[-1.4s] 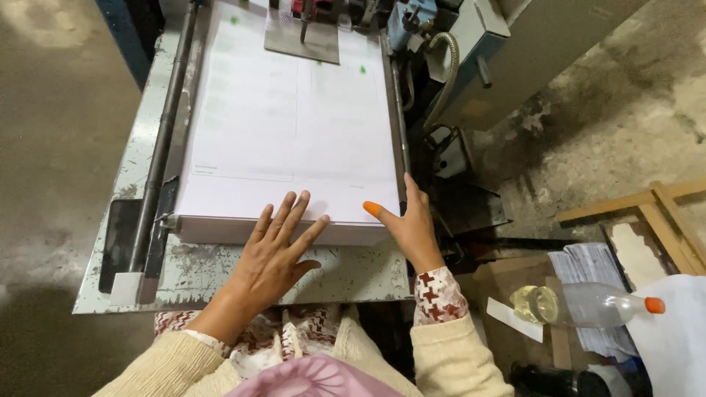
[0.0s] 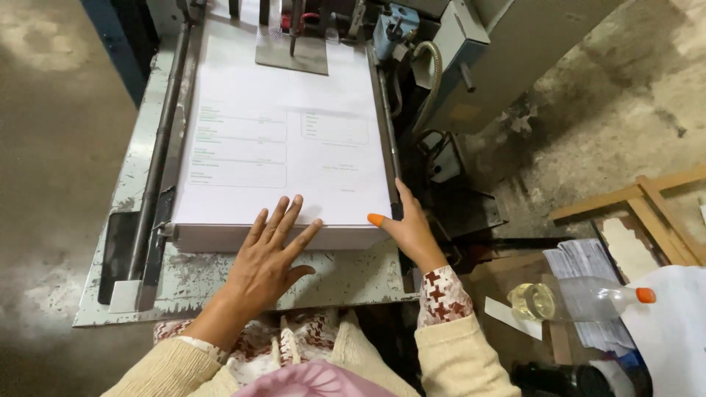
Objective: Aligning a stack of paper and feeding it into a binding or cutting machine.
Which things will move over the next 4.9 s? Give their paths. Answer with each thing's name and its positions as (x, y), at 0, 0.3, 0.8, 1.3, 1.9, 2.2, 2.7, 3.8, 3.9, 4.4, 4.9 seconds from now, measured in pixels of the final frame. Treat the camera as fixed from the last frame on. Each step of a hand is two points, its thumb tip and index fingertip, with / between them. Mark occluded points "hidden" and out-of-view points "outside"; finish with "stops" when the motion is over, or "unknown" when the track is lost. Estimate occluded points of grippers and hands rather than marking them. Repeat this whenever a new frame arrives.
right hand: (364, 218)/(399, 181) (361, 213)/(398, 181) (356, 206)/(398, 182) (353, 216)/(397, 180) (349, 217)/(394, 180) (342, 212)/(392, 180) (343, 206)/(392, 180) stops

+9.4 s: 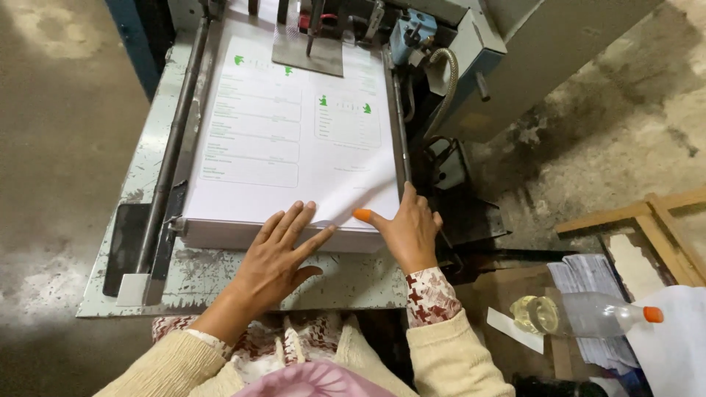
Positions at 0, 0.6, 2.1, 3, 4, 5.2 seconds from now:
stack of white sheets with green print: (297, 131) (296, 131) (299, 132) (298, 132) (292, 134) (279, 141)
left hand: (320, 269)/(335, 225) (319, 269)/(333, 224) (323, 269)/(332, 224) (323, 265)/(332, 223) (349, 201)/(320, 200) (312, 213)/(352, 200)
right hand: (355, 210)/(407, 184) (361, 216)/(410, 183) (363, 214)/(410, 183) (365, 212)/(408, 185) (397, 269)/(424, 221) (393, 272)/(422, 226)

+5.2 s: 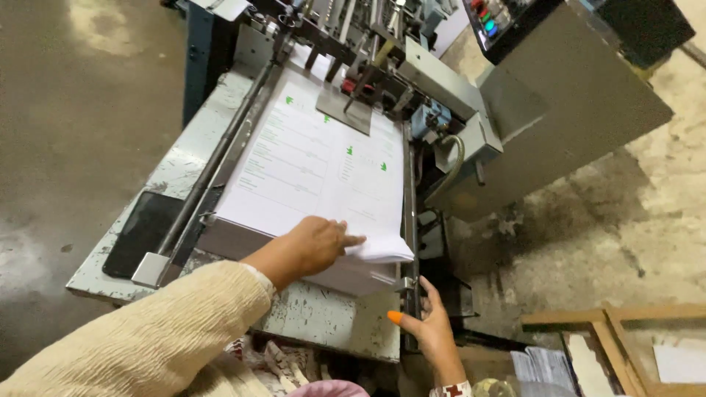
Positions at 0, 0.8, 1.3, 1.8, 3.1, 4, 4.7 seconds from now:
stack of white sheets with green print: (320, 174) (318, 177) (314, 179) (318, 175) (329, 170) (337, 159) (337, 167)
left hand: (332, 241)/(367, 239) (324, 274)/(369, 258) (336, 284)/(380, 258) (323, 262)/(348, 236) (315, 266)/(345, 252) (303, 214)/(293, 209) (306, 228)/(310, 222)
right hand: (391, 311)/(420, 277) (388, 301)/(413, 275) (389, 304)/(417, 274) (397, 294)/(412, 272) (373, 250)/(416, 234) (368, 239)/(368, 240) (363, 241)/(367, 245)

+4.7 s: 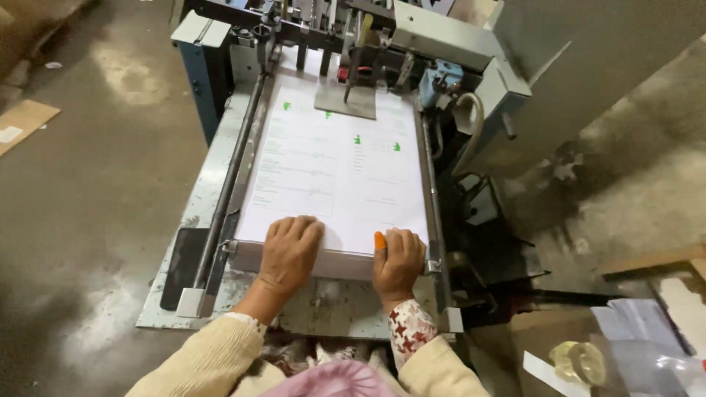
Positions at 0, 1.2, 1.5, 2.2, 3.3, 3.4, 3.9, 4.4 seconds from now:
left hand: (318, 234)/(320, 228) (346, 275)/(363, 254) (344, 269)/(358, 247) (347, 276)/(358, 252) (341, 275)/(362, 250) (342, 277)/(364, 253) (349, 280)/(362, 252) (348, 283)/(367, 257)
right hand: (377, 237)/(384, 239) (383, 242)/(432, 211) (386, 241)/(427, 210) (386, 240)/(430, 213) (393, 247)/(433, 215) stops

